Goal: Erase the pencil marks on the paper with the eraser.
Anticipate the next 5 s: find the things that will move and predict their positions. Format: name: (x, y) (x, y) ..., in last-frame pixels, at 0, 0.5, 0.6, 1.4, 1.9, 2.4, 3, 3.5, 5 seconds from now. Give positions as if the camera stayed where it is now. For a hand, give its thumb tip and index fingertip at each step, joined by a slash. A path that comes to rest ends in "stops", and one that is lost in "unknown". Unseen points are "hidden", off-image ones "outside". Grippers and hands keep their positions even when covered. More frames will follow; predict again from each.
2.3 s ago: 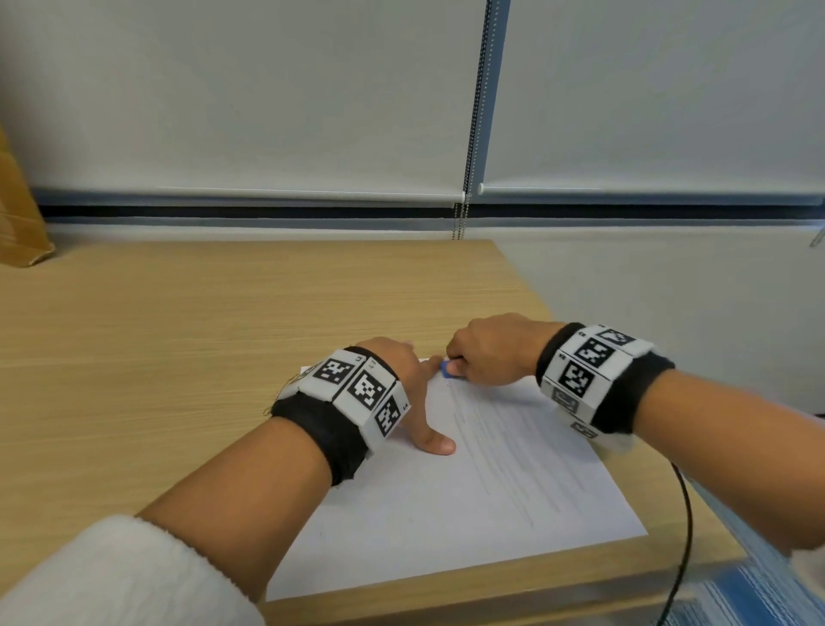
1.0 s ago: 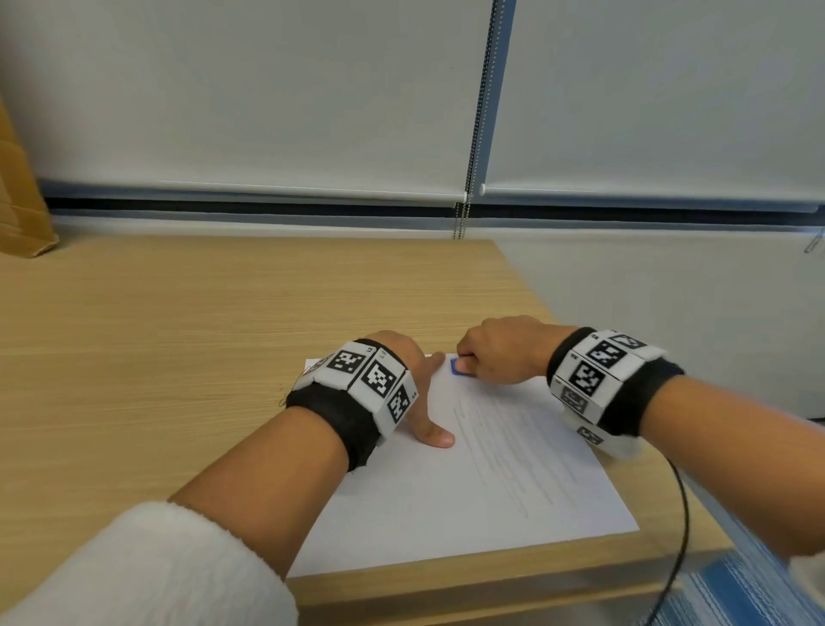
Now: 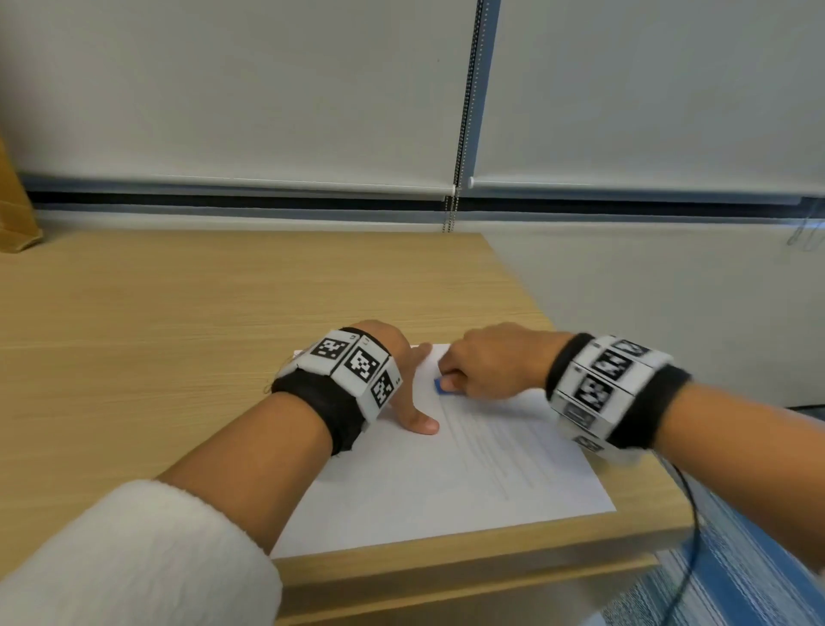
small blue eraser: (441, 386) (436, 387) (449, 421) (471, 468) (442, 371) (450, 381) (464, 429) (446, 407) (435, 358)
right hand: (437, 379)/(461, 384) (434, 384)/(458, 388) (448, 416)/(471, 420) (467, 464)/(490, 462) (437, 370)/(467, 375) (447, 378)/(478, 381) (460, 424)/(487, 421) (443, 401)/(468, 398) (430, 358)/(454, 360)

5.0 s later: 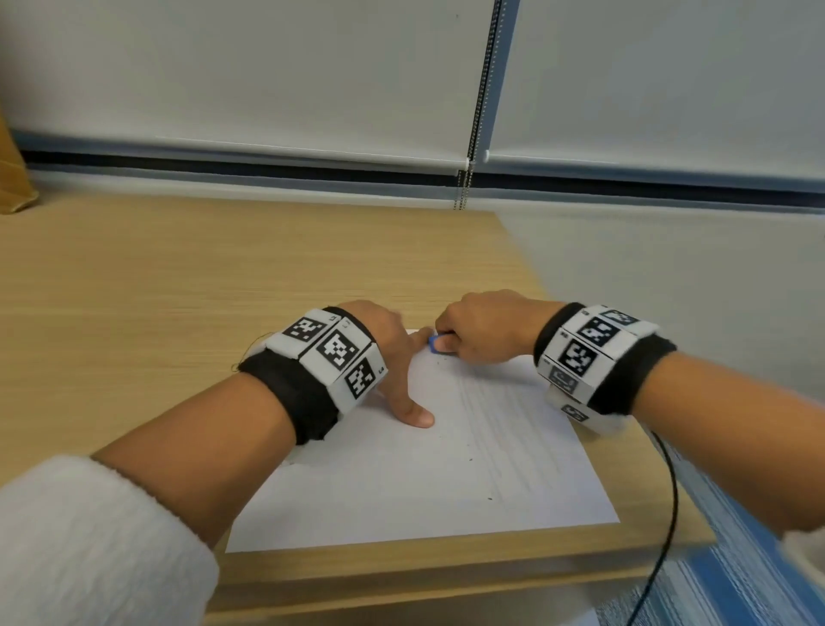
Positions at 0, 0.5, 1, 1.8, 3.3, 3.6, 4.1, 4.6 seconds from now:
small blue eraser: (436, 343) (458, 372) (452, 368) (453, 350) (464, 403) (478, 436) (476, 425) (499, 463)
left hand: (428, 423)/(430, 325) (429, 423)/(430, 323) (428, 423)/(429, 324) (428, 422)/(427, 323) (427, 424)/(428, 322) (425, 421)/(427, 323) (425, 425)/(427, 326) (439, 445)/(448, 362)
right hand: (430, 343)/(455, 347) (459, 369)/(482, 371) (451, 362)/(476, 365) (449, 347)/(478, 354) (460, 401)/(488, 402) (473, 433)/(501, 432) (473, 422)/(500, 426) (493, 463)/(521, 464)

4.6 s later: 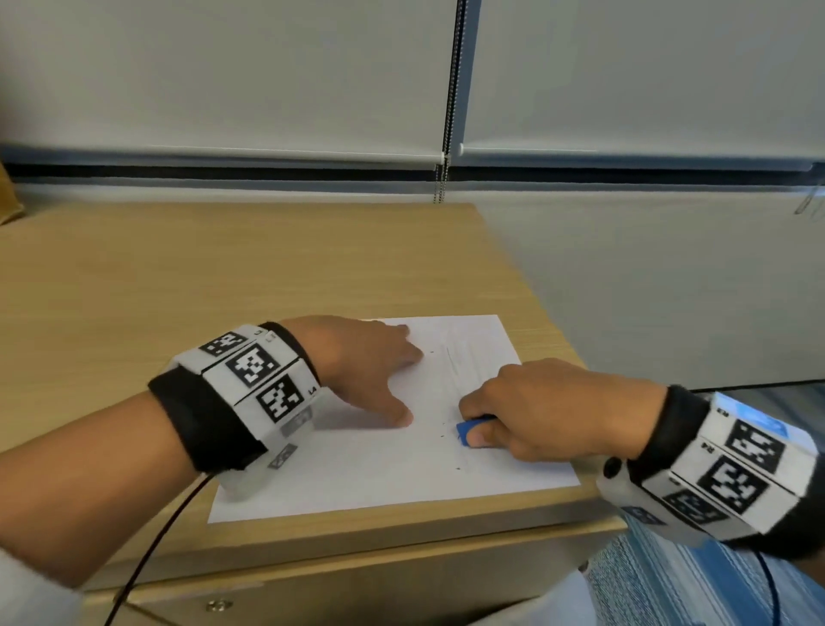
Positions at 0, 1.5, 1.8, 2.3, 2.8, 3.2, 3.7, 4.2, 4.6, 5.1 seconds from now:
small blue eraser: (469, 431) (460, 435) (464, 437) (467, 455) (435, 350) (436, 359) (435, 328) (440, 361) (527, 435) (537, 445)
left hand: (414, 418)/(423, 344) (446, 478)/(434, 340) (450, 479)/(434, 339) (447, 478)/(434, 340) (445, 481)/(413, 338) (448, 479)/(416, 338) (446, 476)/(420, 335) (444, 478)/(418, 336) (446, 479)/(417, 337) (496, 599)/(522, 444)
right hand: (463, 431)/(490, 431) (457, 436)/(480, 432) (461, 436)/(483, 431) (466, 448)/(482, 444) (431, 349)/(458, 353) (432, 359)/(462, 360) (432, 326)/(460, 330) (437, 359)/(466, 363) (523, 440)/(519, 448) (543, 445)/(515, 433)

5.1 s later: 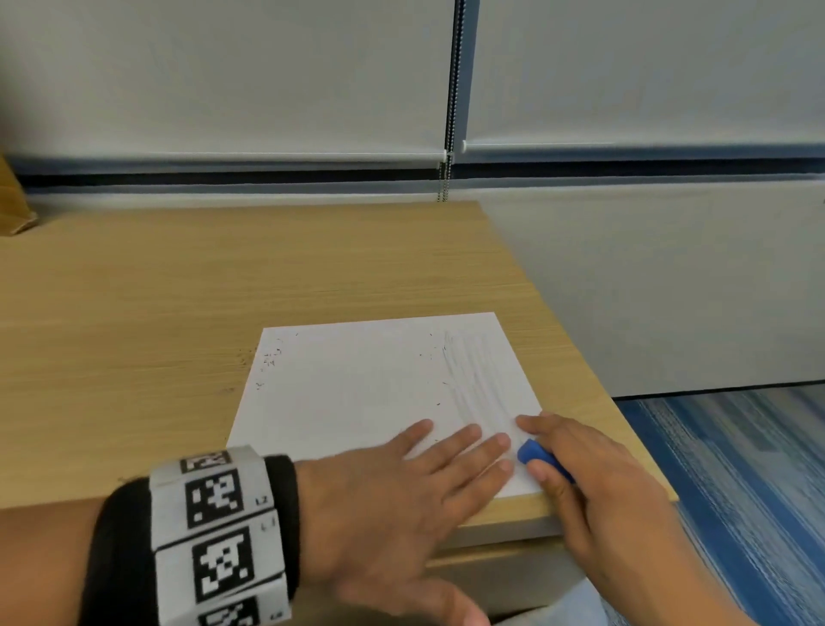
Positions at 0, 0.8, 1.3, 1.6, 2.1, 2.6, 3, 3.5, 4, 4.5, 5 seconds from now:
small blue eraser: (534, 454) (539, 453) (539, 451) (538, 451) (538, 452) (537, 451) (558, 357) (463, 314) (450, 344) (441, 327) (435, 353)
left hand: (486, 619)/(518, 452) (438, 413)/(392, 345) (421, 363)/(371, 319) (498, 491)/(501, 397) (491, 481)/(513, 396) (440, 390)/(421, 330) (432, 411)/(423, 335) (433, 407)/(437, 318) stops
right hand: (538, 455)/(511, 440) (539, 457)/(513, 435) (545, 458)/(515, 435) (544, 456)/(514, 433) (541, 461)/(514, 435) (541, 464)/(514, 429) (546, 370)/(548, 359) (463, 315)/(464, 314) (445, 344)/(461, 341) (437, 330)/(449, 322) (430, 354)/(447, 344)

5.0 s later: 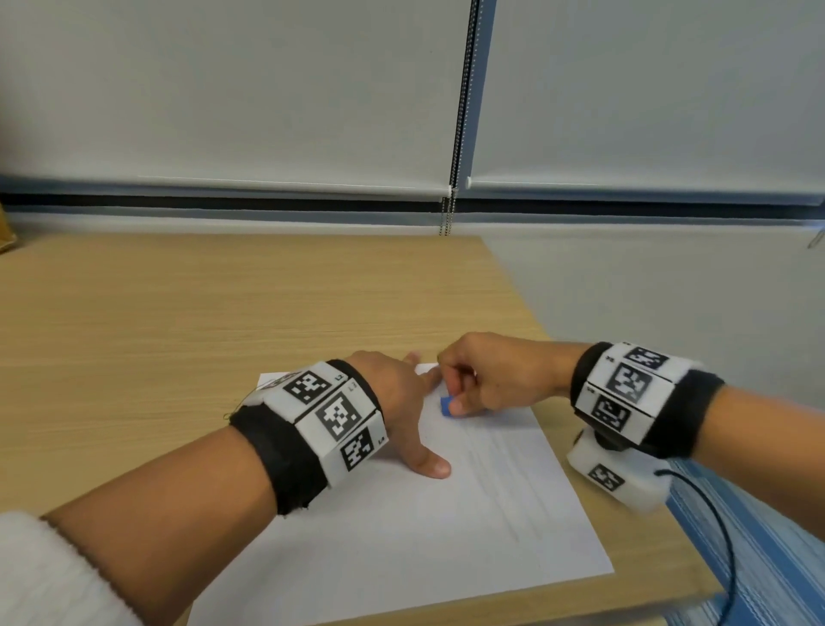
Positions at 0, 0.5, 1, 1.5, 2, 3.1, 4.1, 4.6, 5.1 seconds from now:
small blue eraser: (449, 407) (457, 402) (465, 416) (464, 412) (472, 391) (474, 463) (467, 442) (495, 530) (472, 475)
left hand: (447, 471)/(447, 366) (445, 470)/(444, 363) (443, 473)/(444, 364) (444, 472)/(443, 365) (440, 472)/(441, 365) (437, 473)/(440, 363) (450, 530)/(467, 400) (448, 533)/(462, 393) (447, 546)/(461, 396)
right hand: (443, 408)/(461, 398) (453, 403)/(472, 393) (460, 417)/(479, 405) (460, 416)/(481, 403) (466, 393)/(484, 384) (465, 461)/(485, 447) (460, 444)/(475, 434) (485, 535)/(497, 522) (462, 480)/(476, 466)

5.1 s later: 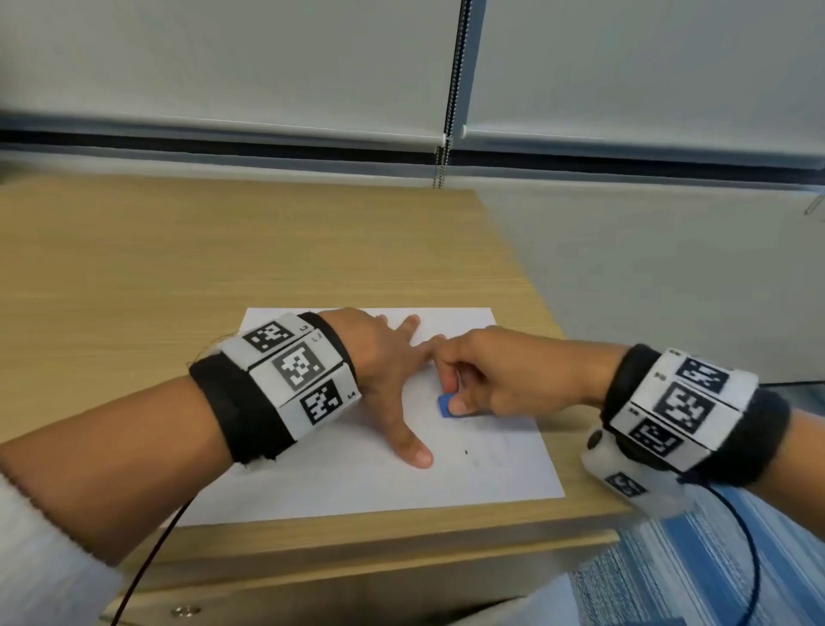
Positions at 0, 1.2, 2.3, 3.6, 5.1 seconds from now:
small blue eraser: (447, 405) (463, 332) (450, 373) (464, 336) (483, 331)
left hand: (421, 467)/(443, 339) (451, 424)/(440, 326) (454, 433)/(436, 326) (450, 437)/(448, 311) (448, 433)/(459, 315)
right hand: (438, 409)/(451, 397) (459, 331)/(469, 326) (445, 375)/(461, 362) (460, 338)/(474, 331) (478, 332)/(492, 326)

